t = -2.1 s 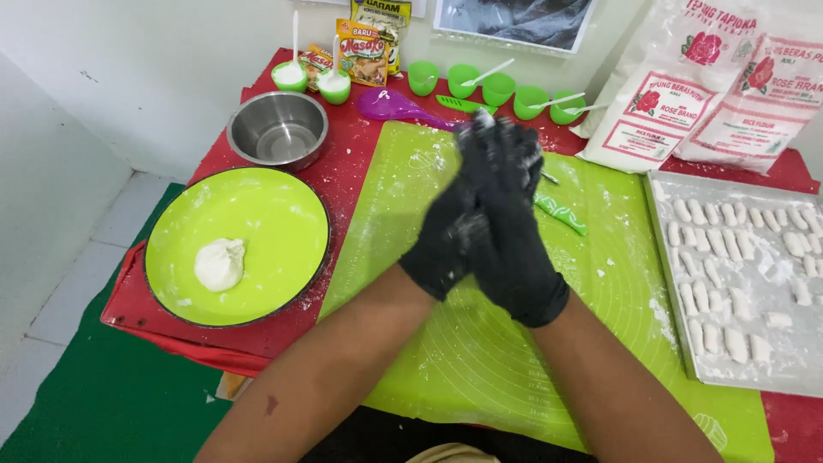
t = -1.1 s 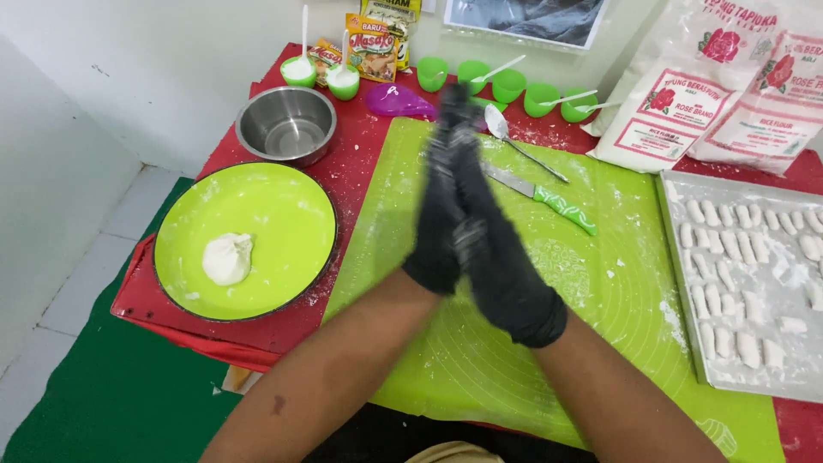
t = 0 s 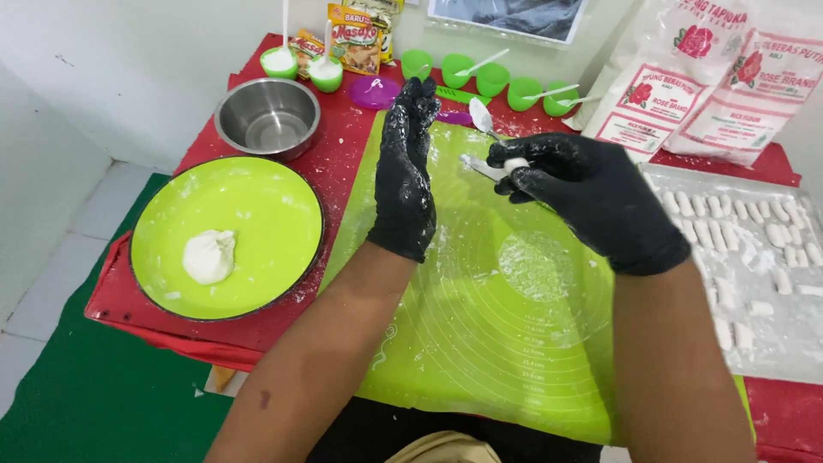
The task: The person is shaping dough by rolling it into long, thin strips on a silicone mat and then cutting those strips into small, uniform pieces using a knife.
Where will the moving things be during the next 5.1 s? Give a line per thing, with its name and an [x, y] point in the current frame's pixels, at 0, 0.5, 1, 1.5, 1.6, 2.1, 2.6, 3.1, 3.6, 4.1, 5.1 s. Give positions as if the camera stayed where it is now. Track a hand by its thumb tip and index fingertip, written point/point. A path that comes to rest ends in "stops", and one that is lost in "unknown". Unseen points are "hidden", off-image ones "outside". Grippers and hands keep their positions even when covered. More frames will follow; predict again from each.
small white dough piece: [516, 165] [519, 280] [520, 281] [517, 280] hidden hidden hidden [499, 235] [499, 235] [493, 231] [479, 221]
knife with green patterned handle: [495, 174] [495, 174] [495, 174] [495, 174] [495, 174] [495, 174] [495, 174] [523, 183] [544, 140] [538, 145] [538, 145]
left hand: [398, 126]/[405, 86] [406, 114]/[409, 81] [418, 115]/[422, 84] [410, 112]/[417, 80] [412, 111]/[417, 79] [405, 110]/[411, 80] [405, 109]/[405, 77] [403, 105]/[403, 71] [402, 104]/[402, 71] [403, 109]/[403, 77] [392, 105]/[392, 73]
right hand: [513, 178]/[498, 152] [536, 291]/[521, 259] [531, 301]/[518, 267] [508, 333]/[520, 266] [493, 340]/[506, 268] [440, 196]/[439, 143] [470, 274]/[459, 213] [536, 201]/[534, 173] [555, 153]/[554, 135] [499, 304]/[490, 238] [430, 143]/[420, 96]

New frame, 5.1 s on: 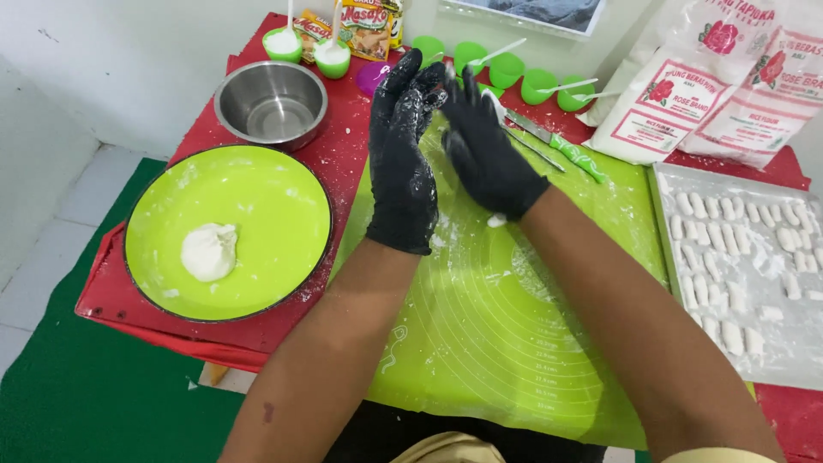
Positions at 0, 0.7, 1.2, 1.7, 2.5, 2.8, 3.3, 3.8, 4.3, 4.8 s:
small white dough piece: [496, 220] [551, 294] [527, 258] [503, 223] [467, 196] [489, 221] [535, 272] [505, 242] [480, 216] [520, 279]
right hand: [449, 137]/[439, 86] [569, 376]/[560, 304] [489, 273]/[496, 203] [446, 113]/[444, 62] [431, 133]/[415, 97] [452, 221]/[445, 163] [570, 352]/[564, 293] [451, 228]/[455, 164] [445, 142]/[444, 85] [531, 364]/[521, 286]

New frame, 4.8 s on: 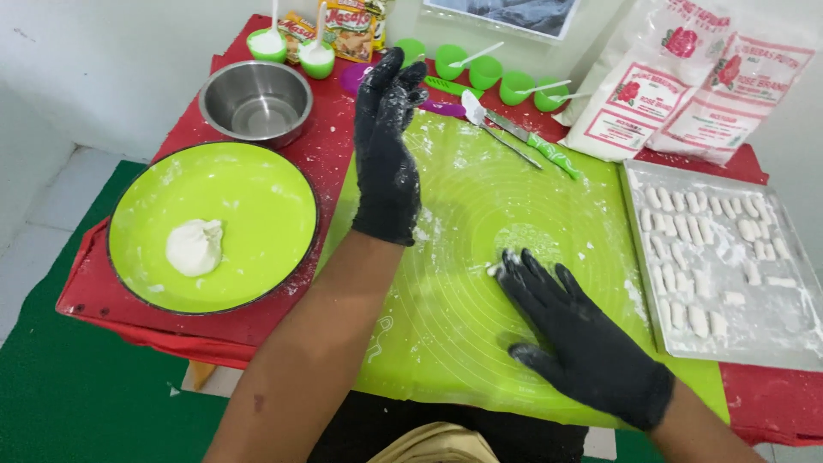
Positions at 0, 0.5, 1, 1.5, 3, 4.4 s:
small white dough piece: [499, 268] [477, 237] [460, 212] hidden [447, 202] hidden
left hand: [397, 94]/[394, 58] [395, 94]/[393, 59] [384, 88]/[380, 55] [385, 88]/[383, 52] [382, 85]/[375, 51] [376, 86]/[374, 49]
right hand: [511, 347]/[500, 273] [477, 304]/[483, 230] [407, 148]/[400, 118] [449, 250]/[442, 189] [403, 138]/[405, 85] [410, 181]/[401, 134]

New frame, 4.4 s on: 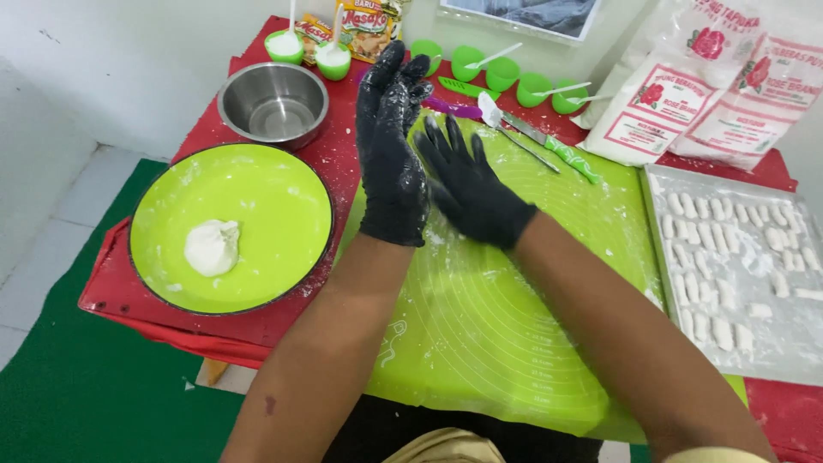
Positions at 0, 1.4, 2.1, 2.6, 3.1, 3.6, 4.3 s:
small white dough piece: hidden hidden [458, 220] [517, 271] [487, 250] [463, 233] [512, 271]
right hand: [427, 185]/[418, 137] [466, 275]/[462, 208] [425, 161]/[421, 107] [533, 385]/[510, 303] [466, 313]/[464, 235] [376, 172]/[369, 117] [511, 353]/[499, 274]

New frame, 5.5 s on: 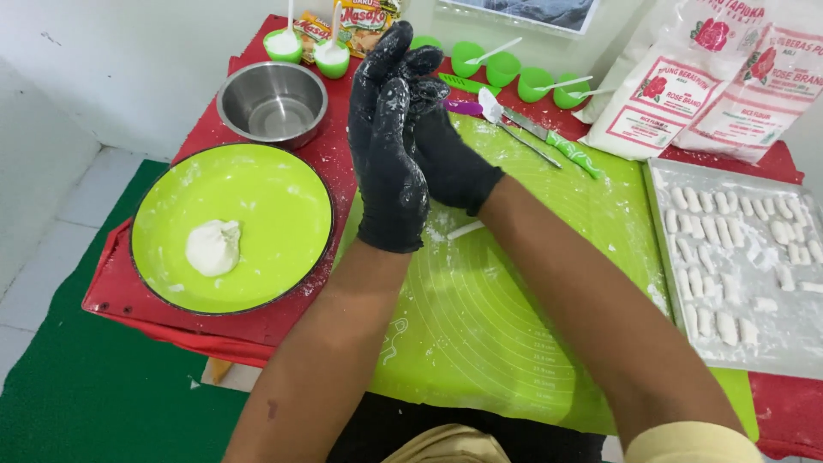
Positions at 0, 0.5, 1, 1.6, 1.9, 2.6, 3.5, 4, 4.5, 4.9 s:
small white dough piece: [467, 229] [516, 240] [505, 268] [512, 258] stops
knife with green patterned handle: [549, 138] [549, 138] [549, 138] [549, 138] [549, 138] [553, 137] [601, 271] [592, 276] [587, 277] [593, 275]
left hand: [397, 84]/[399, 37] [403, 86]/[409, 41] [408, 87]/[413, 42] [409, 87]/[416, 44] [409, 85]/[416, 44] [417, 88]/[424, 49] [424, 91]/[433, 54] stops
right hand: [387, 145]/[377, 104] [472, 344]/[456, 260] [521, 331]/[522, 256] [550, 247]/[534, 220] [549, 237]/[531, 222] [567, 150]/[562, 131] [613, 298]/[616, 264] [605, 309]/[601, 264] [601, 313]/[594, 268] [608, 308]/[602, 263]

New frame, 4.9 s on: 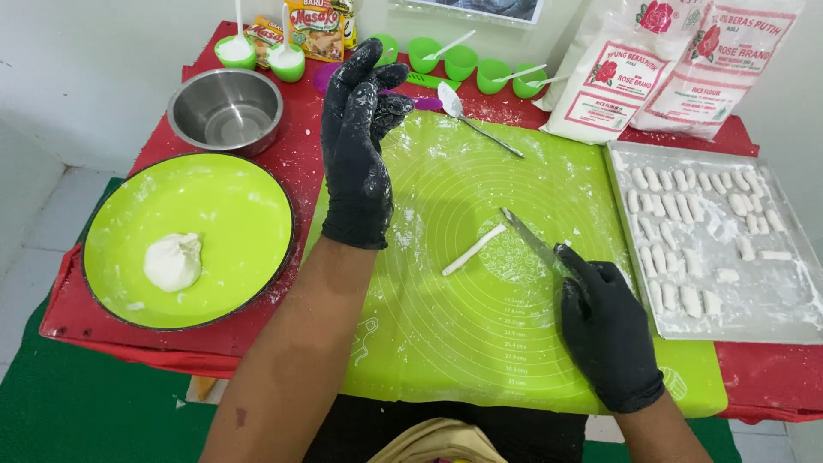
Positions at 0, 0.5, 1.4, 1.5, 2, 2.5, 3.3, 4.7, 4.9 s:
knife with green patterned handle: [553, 260] [540, 268] [540, 268] [540, 266] [536, 263] [525, 289] [498, 315] [571, 277] [570, 276]
tiny white dough bit: hidden [500, 229] hidden hidden hidden [206, 237] stops
left hand: [368, 87]/[374, 51] [494, 181]/[503, 161] [450, 150]/[451, 133] [414, 144]/[403, 124] [198, 240]/[188, 220] [433, 166]/[432, 144] [424, 173]/[415, 142] [444, 284]/[437, 259] [435, 267]/[434, 252]
right hand: [573, 291]/[564, 247] [576, 302]/[554, 276] [576, 298]/[553, 271] [575, 299]/[554, 270] [571, 296]/[551, 263] [551, 316]/[539, 272] [525, 367]/[509, 310] [584, 301]/[588, 265] [583, 301]/[586, 266]

